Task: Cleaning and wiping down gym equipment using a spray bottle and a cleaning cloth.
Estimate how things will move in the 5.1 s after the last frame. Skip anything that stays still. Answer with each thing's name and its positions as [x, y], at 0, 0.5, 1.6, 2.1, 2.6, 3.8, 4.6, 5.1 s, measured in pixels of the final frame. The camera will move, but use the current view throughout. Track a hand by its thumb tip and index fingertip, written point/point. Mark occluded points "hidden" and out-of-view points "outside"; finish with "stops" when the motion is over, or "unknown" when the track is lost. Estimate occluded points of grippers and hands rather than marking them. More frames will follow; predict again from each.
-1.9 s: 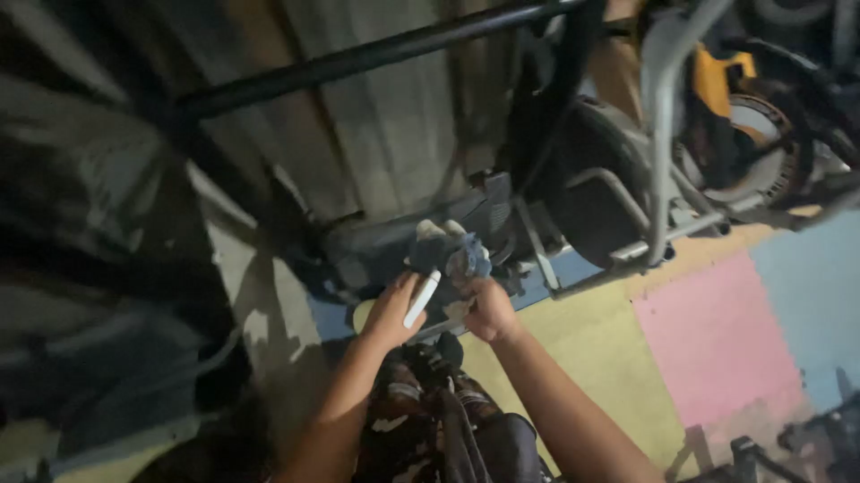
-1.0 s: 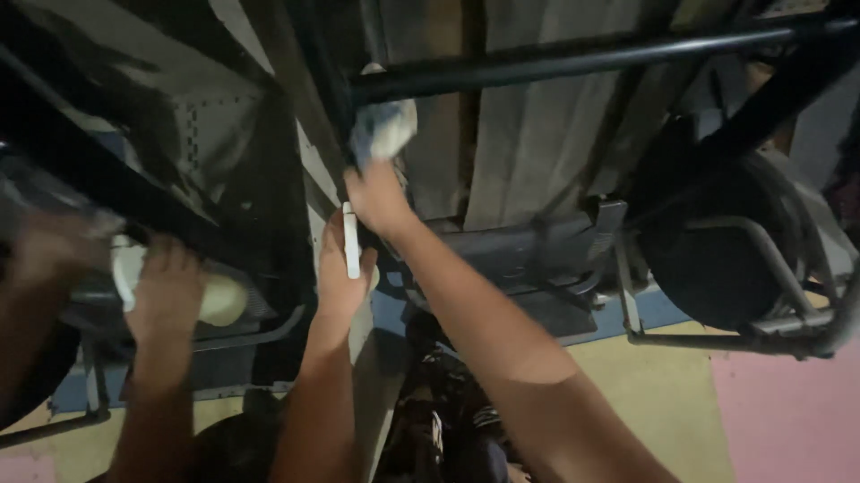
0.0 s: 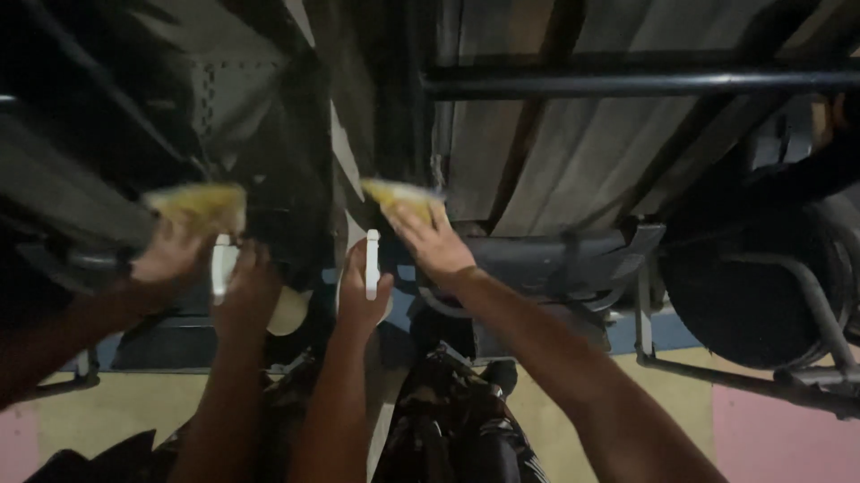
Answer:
spray bottle with white trigger head: [372, 272] [376, 283] [393, 303] [433, 313] [475, 312] [526, 312] [427, 308] [410, 308]
yellow, white and blue cleaning cloth: [404, 200] [461, 223] [476, 246] [506, 247] [592, 229] [671, 298] [495, 255] [455, 241]
left hand: [387, 276]/[365, 238] [386, 286]/[374, 249] [403, 307]/[398, 277] [437, 319]/[444, 283] [484, 317]/[493, 282] [536, 319]/[548, 286] [438, 314]/[435, 283] [425, 307]/[420, 279]
right hand: [425, 248]/[392, 223] [459, 253]/[463, 237] [516, 256]/[496, 250] [492, 267]/[488, 243] [587, 260]/[592, 231] [639, 312]/[665, 297] [498, 282]/[500, 259] [458, 278]/[447, 250]

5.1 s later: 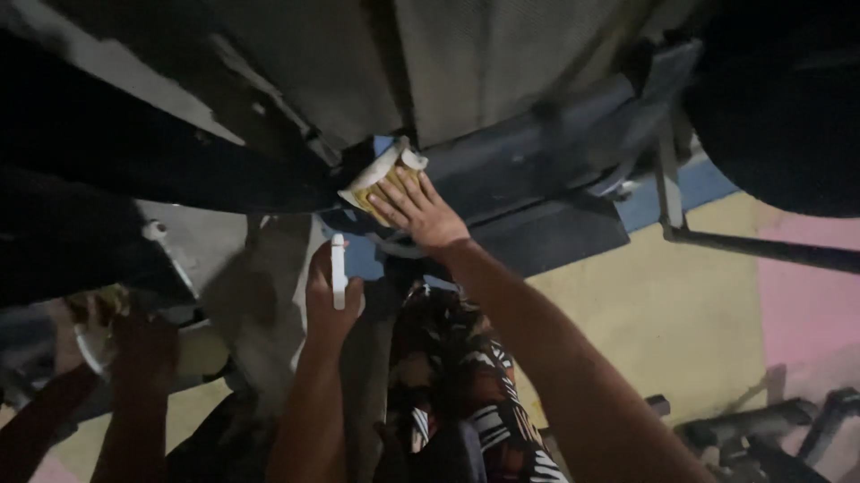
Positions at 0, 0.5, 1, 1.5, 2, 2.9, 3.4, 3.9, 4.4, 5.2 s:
spray bottle with white trigger head: [337, 278] [420, 300] [452, 299] [459, 293] [456, 283] [485, 271] [440, 258] [428, 247] [431, 242] [596, 314]
yellow, white and blue cleaning cloth: [383, 178] [502, 248] [544, 223] [493, 249] [458, 240] [634, 164] [480, 241] [636, 161] [491, 223] [644, 253]
left hand: [356, 272]/[342, 240] [433, 301]/[431, 273] [461, 302]/[474, 273] [467, 298]/[475, 262] [467, 288]/[469, 251] [494, 276]/[502, 237] [453, 260]/[455, 226] [439, 245]/[442, 212] [444, 245]/[441, 204] [609, 323]/[619, 286]
right hand: [400, 222]/[373, 193] [506, 260]/[489, 242] [556, 256]/[556, 228] [487, 274]/[485, 249] [450, 277]/[448, 258] [604, 187]/[610, 163] [452, 247]/[449, 236] [628, 155]/[629, 147] [564, 169]/[565, 160] [647, 333]/[637, 314]

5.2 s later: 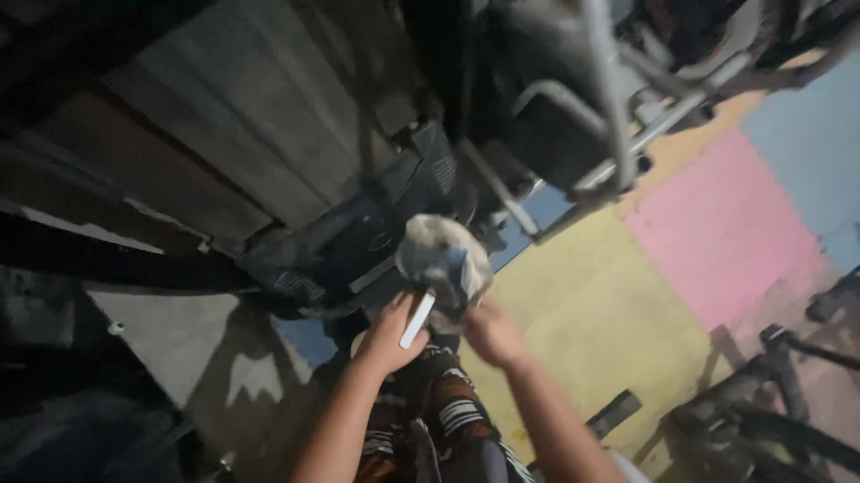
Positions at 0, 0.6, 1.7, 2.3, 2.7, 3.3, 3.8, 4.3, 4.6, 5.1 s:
spray bottle with white trigger head: [411, 323] [449, 321] [470, 99] [527, 90] [497, 108] [418, 44] [361, 8] outside outside [526, 31]
yellow, white and blue cleaning cloth: [445, 264] [517, 256] outside [594, 98] outside [528, 59] outside outside outside outside
left hand: [422, 327]/[424, 296] [462, 330]/[465, 304] [509, 86]/[483, 45] [553, 83]/[537, 37] [519, 101]/[515, 62] [444, 45]/outside outside outside outside [555, 24]/outside
right hand: [466, 324]/[455, 312] [516, 314]/[501, 296] outside [652, 105]/[614, 72] outside [517, 87]/[578, 26] outside outside outside [547, 12]/outside

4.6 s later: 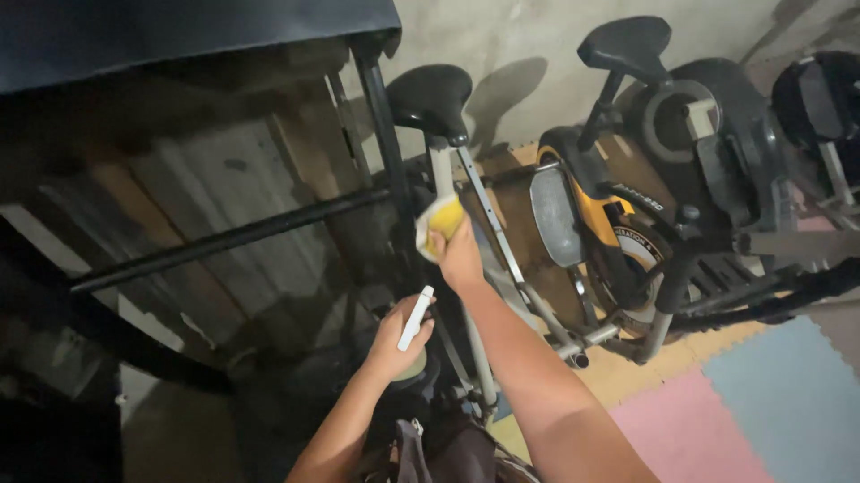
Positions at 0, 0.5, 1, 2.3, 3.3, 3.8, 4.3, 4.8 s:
spray bottle with white trigger head: [414, 327] [426, 355] [406, 390] [470, 426] [464, 413] [464, 411] stops
yellow, white and blue cleaning cloth: [439, 224] [476, 296] [481, 360] [473, 423] [498, 389] [558, 370] [497, 396] [513, 323]
left hand: [429, 324]/[430, 299] [441, 358]/[445, 334] [418, 400]/[433, 375] [478, 431]/[496, 411] [471, 416]/[478, 394] [474, 411]/[476, 394] [473, 409]/[478, 388] [472, 408]/[476, 386]
right hand: [433, 232]/[460, 208] [469, 320]/[492, 308] [474, 379]/[504, 363] [474, 399]/[461, 390] [489, 415]/[489, 393] [534, 391]/[555, 367] [479, 423]/[483, 398] [514, 348]/[508, 322]

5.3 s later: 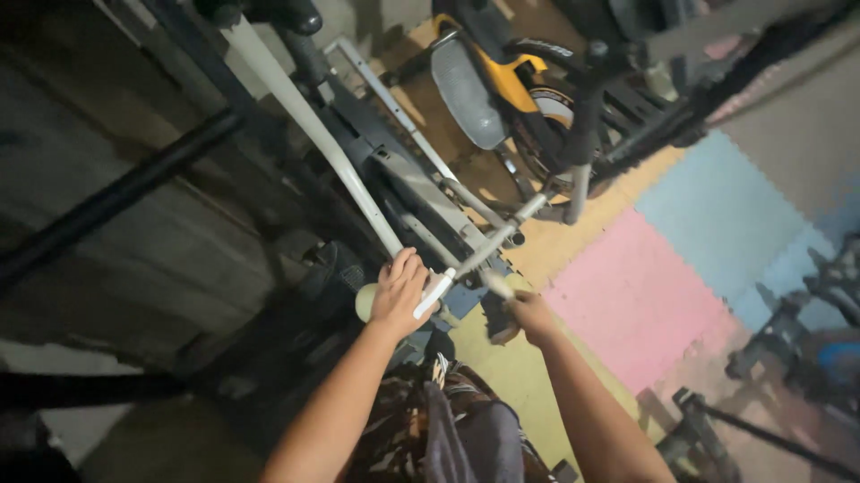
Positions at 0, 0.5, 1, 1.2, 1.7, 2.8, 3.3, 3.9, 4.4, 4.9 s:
spray bottle with white trigger head: [421, 295] [412, 326] [418, 264] [443, 193] [481, 14] outside outside [498, 23] [466, 175] [453, 152]
yellow, white and blue cleaning cloth: [499, 303] [450, 293] [482, 231] [526, 177] outside outside outside [597, 62] [489, 146] [513, 75]
left hand: [433, 303]/[426, 276] [423, 335]/[415, 325] [424, 270]/[435, 248] [450, 202]/[466, 162] [515, 13]/outside outside outside [502, 37]/outside [474, 184]/[477, 174] [463, 150]/[460, 111]
right hand: [506, 306]/[501, 303] [468, 315]/[458, 302] [470, 268]/[464, 257] [538, 212]/[522, 187] outside outside outside [652, 42]/[628, 23] [508, 136]/[487, 140] [515, 99]/[544, 64]

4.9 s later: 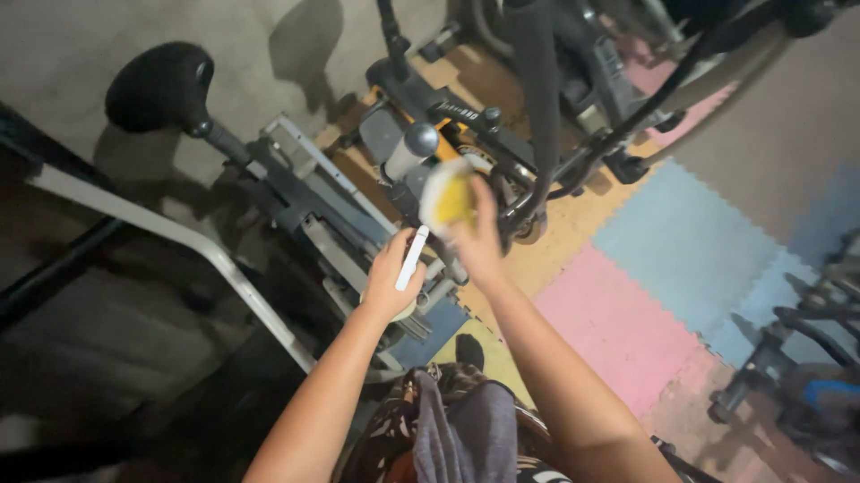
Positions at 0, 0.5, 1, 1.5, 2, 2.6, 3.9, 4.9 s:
spray bottle with white trigger head: [410, 266] [407, 263] [415, 268] [404, 279] [399, 295] [386, 290] [332, 275] [350, 297]
yellow, white and blue cleaning cloth: [450, 196] [448, 265] [449, 270] [487, 277] [454, 246] [463, 245] [386, 207] [373, 235]
left hand: [418, 262]/[410, 231] [424, 251]/[392, 230] [432, 254]/[394, 230] [423, 276]/[406, 246] [415, 292]/[401, 264] [394, 289]/[383, 262] [346, 263]/[338, 239] [360, 280]/[350, 264]
right hand: [454, 218]/[475, 181] [446, 281]/[457, 250] [446, 286]/[451, 258] [482, 273]/[481, 278] [462, 269]/[445, 244] [465, 260]/[461, 236] [379, 206]/[377, 207] [393, 266]/[367, 245]

